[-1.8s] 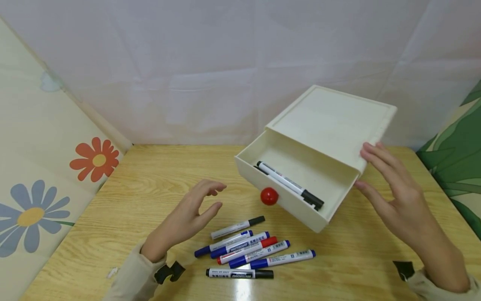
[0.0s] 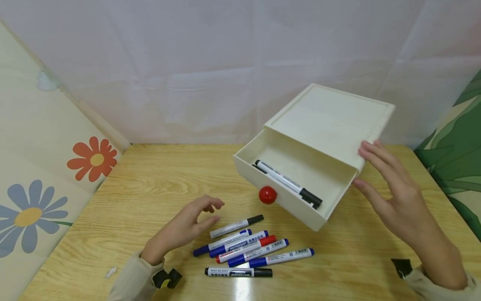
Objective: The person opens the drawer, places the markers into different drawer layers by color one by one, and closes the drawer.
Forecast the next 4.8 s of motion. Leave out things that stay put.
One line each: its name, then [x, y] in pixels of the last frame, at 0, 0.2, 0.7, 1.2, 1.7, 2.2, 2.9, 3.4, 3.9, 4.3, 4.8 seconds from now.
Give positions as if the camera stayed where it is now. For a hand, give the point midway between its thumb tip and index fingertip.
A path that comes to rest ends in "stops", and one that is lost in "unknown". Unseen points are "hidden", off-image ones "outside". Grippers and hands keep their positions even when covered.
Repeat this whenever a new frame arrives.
left hand: [224, 213] [225, 215] [226, 222] [226, 226] [226, 231] [225, 234] [226, 229] [226, 227] [225, 225] [225, 221] [225, 220]

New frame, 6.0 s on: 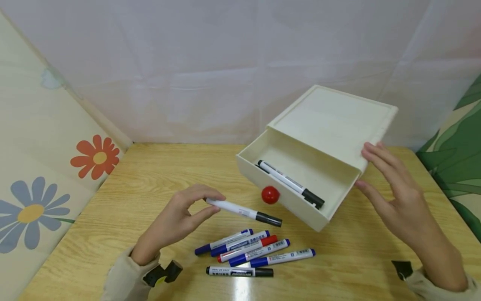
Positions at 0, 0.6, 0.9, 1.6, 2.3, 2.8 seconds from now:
white marker with black cap: [244, 212] [250, 203] [253, 200] [264, 184] [279, 169] [286, 166]
left hand: [224, 207] [229, 197] [230, 193] [242, 176] [255, 159] [265, 154]

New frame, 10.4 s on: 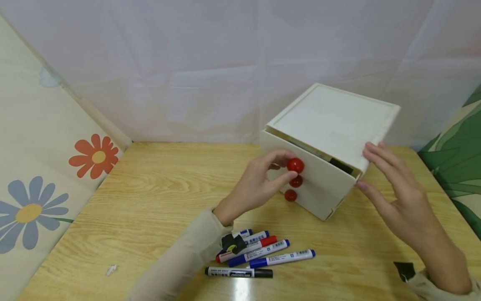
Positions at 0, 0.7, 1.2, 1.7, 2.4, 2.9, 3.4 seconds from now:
left hand: [300, 167] [305, 161] [305, 160] [298, 167] [299, 182] [299, 182] unknown

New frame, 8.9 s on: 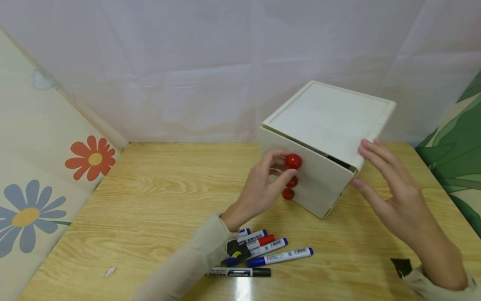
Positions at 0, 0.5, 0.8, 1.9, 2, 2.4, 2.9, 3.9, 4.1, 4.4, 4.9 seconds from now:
white marker with black cap: hidden [313, 157] [309, 162] [295, 180] stops
white top drawer with red knob: [304, 160] [300, 165] [296, 168] [286, 179] stops
left hand: [298, 164] [293, 173] [288, 179] [270, 199] [269, 199] [264, 202] [254, 210] [235, 238] [232, 242] [230, 248] [229, 266]

